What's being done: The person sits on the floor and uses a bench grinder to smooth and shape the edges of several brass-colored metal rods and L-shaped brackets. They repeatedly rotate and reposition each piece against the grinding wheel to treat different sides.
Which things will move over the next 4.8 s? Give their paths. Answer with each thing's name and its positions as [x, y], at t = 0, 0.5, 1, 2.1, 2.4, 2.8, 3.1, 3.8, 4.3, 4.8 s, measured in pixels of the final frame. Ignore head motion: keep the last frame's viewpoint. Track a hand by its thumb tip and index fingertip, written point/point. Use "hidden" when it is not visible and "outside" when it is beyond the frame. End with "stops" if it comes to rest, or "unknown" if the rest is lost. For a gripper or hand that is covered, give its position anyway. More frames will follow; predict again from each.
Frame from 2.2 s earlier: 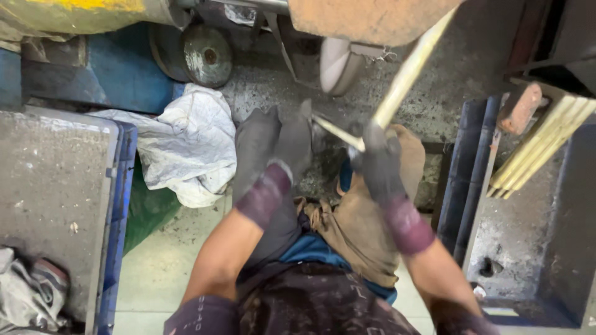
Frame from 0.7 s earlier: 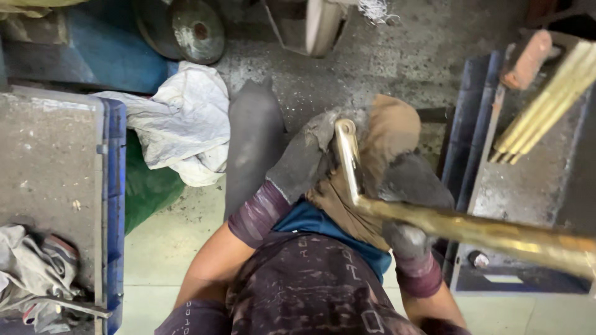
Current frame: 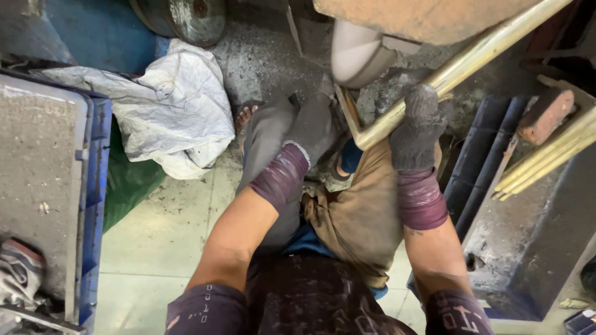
L-shaped brass piece: [396, 116] [384, 112] [371, 107] outside outside outside [478, 260] [389, 101] [414, 138] [402, 259]
left hand: [326, 88]/[346, 93] [325, 91]/[336, 92] [322, 84]/[336, 84] [398, 222]/[427, 207] [450, 238]/[464, 236] [449, 239]/[466, 240] [360, 198]/[378, 174] [310, 68]/[319, 77] [314, 96]/[330, 126] [364, 219]/[365, 198]
right hand: [411, 103]/[412, 91] [420, 86]/[422, 67] [386, 80]/[395, 76] [449, 293]/[449, 267] [447, 304]/[445, 282] [452, 301]/[446, 283] [462, 240]/[453, 225] [411, 65]/[422, 53] [412, 115]/[421, 112] outside/[436, 289]

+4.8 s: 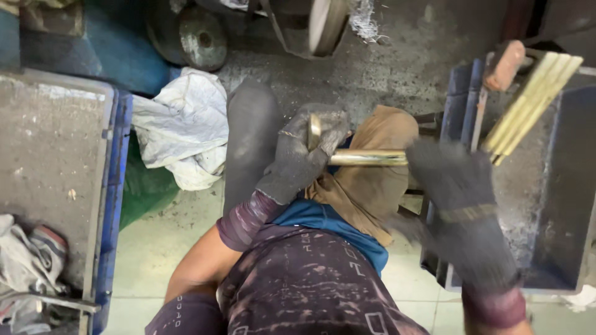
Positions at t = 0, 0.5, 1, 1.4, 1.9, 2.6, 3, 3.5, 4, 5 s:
L-shaped brass piece: [372, 158] [363, 128] [350, 119] [342, 136] [364, 110] [368, 106] [362, 117] [369, 143] [375, 217] [333, 142]
left hand: [337, 133]/[338, 118] [335, 103]/[343, 84] [326, 93]/[324, 94] [320, 103]/[320, 101] [332, 89]/[331, 91] [328, 83]/[327, 97] [322, 99]/[325, 99] [338, 123]/[339, 118] [347, 205]/[352, 183] [366, 175]/[378, 164]
right hand: [379, 226]/[402, 173] [380, 141]/[381, 132] [371, 135]/[376, 128] [372, 148]/[372, 147] [399, 117]/[402, 113] [409, 107]/[417, 104] [405, 114]/[409, 118] [406, 162]/[407, 153] [404, 240]/[405, 218] [370, 204]/[390, 162]

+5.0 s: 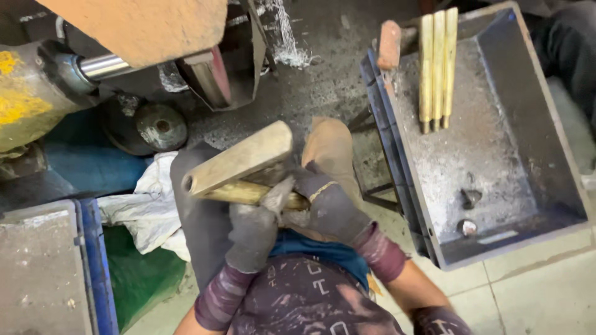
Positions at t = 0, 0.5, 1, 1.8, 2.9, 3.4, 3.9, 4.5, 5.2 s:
L-shaped brass piece: [237, 177] [271, 153] [264, 141] [256, 135] [249, 128] [254, 142] [254, 147] [283, 171] [274, 174]
reddish polishing compound bar: [389, 45] hidden hidden [303, 139] [344, 95] [433, 65] [403, 72] stops
left hand: [280, 194]/[289, 181] [262, 174]/[258, 161] [268, 172]/[262, 156] [258, 154]/[246, 142] [248, 145]/[237, 137] [256, 158]/[247, 144] [259, 159]/[248, 148] [291, 188]/[285, 172] [281, 193]/[271, 173]

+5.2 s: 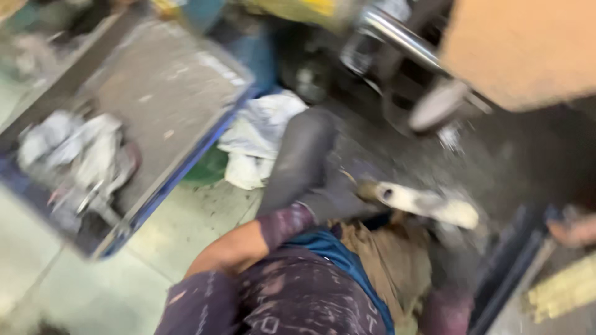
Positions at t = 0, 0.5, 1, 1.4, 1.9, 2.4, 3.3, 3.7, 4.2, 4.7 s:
L-shaped brass piece: [400, 197] [367, 162] [367, 147] [368, 146] [378, 152] [368, 145] [375, 147] [362, 145] [363, 144] [369, 142]
left hand: [381, 213]/[381, 186] [359, 178]/[355, 161] [349, 176]/[351, 160] [354, 174]/[351, 157] [367, 181]/[358, 168] [355, 175]/[357, 162] [369, 181]/[363, 172] [356, 180]/[351, 175] [359, 181]/[354, 177] [364, 181]/[360, 177]
right hand: [425, 219]/[433, 197] [399, 173]/[405, 156] [412, 160]/[400, 148] [399, 161]/[398, 150] [403, 167]/[403, 159] [397, 159]/[394, 149] [404, 161]/[407, 151] [394, 157]/[394, 152] [393, 156]/[393, 153] [395, 159]/[399, 154]

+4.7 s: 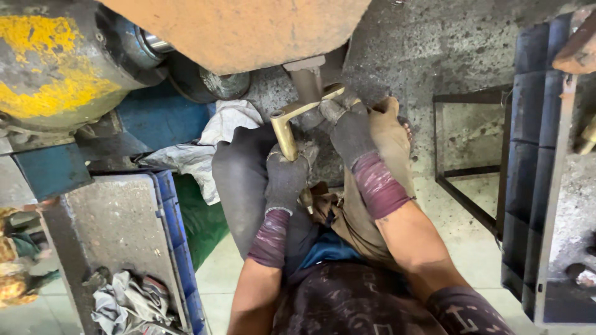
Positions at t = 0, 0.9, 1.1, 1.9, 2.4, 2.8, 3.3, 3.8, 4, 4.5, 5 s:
L-shaped brass piece: [289, 113] [350, 247] [350, 248] [338, 133] [337, 127] [326, 128] [313, 127] [329, 124] [326, 125] [319, 123] [333, 119]
left hand: [313, 153]/[310, 149] [347, 249]/[349, 226] [346, 243]/[350, 227] [344, 155]/[337, 142] [346, 163]/[343, 156] [332, 158]/[330, 156] [322, 156]/[326, 153] [332, 154]/[327, 157] [333, 156]/[333, 162] [326, 160]/[324, 159] [336, 155]/[333, 158]
right hand: [327, 106]/[329, 95] [424, 241]/[447, 238] [419, 249]/[424, 233] [371, 167]/[365, 158] [376, 140]/[372, 151] [369, 132]/[365, 146] [374, 119]/[347, 125] [401, 118]/[379, 129] [396, 116]/[370, 130] [379, 120]/[352, 123] [397, 109]/[361, 125]

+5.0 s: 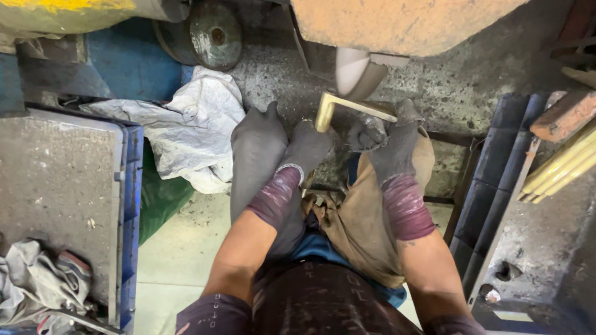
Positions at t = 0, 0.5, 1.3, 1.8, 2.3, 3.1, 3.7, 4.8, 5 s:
L-shaped brass piece: [339, 100] [329, 103] [359, 197] [349, 140] [338, 110] [341, 110] [334, 142] [424, 221] [409, 202]
reddish polishing compound bar: [565, 115] [565, 115] [565, 115] [585, 116] [407, 147] [547, 129] outside stops
left hand: [326, 139]/[321, 142] [325, 134]/[321, 139] [347, 187]/[354, 172] [345, 150]/[341, 138] [332, 132]/[322, 112] [340, 130]/[331, 115] [328, 171]/[353, 156] [360, 237]/[359, 192] [359, 205]/[358, 179]
right hand: [409, 103]/[373, 110] [397, 102]/[373, 111] [427, 195]/[413, 179] [594, 115]/outside [430, 143]/[426, 135] [547, 133]/[561, 106] outside [393, 214]/[403, 192] [398, 213]/[417, 183]

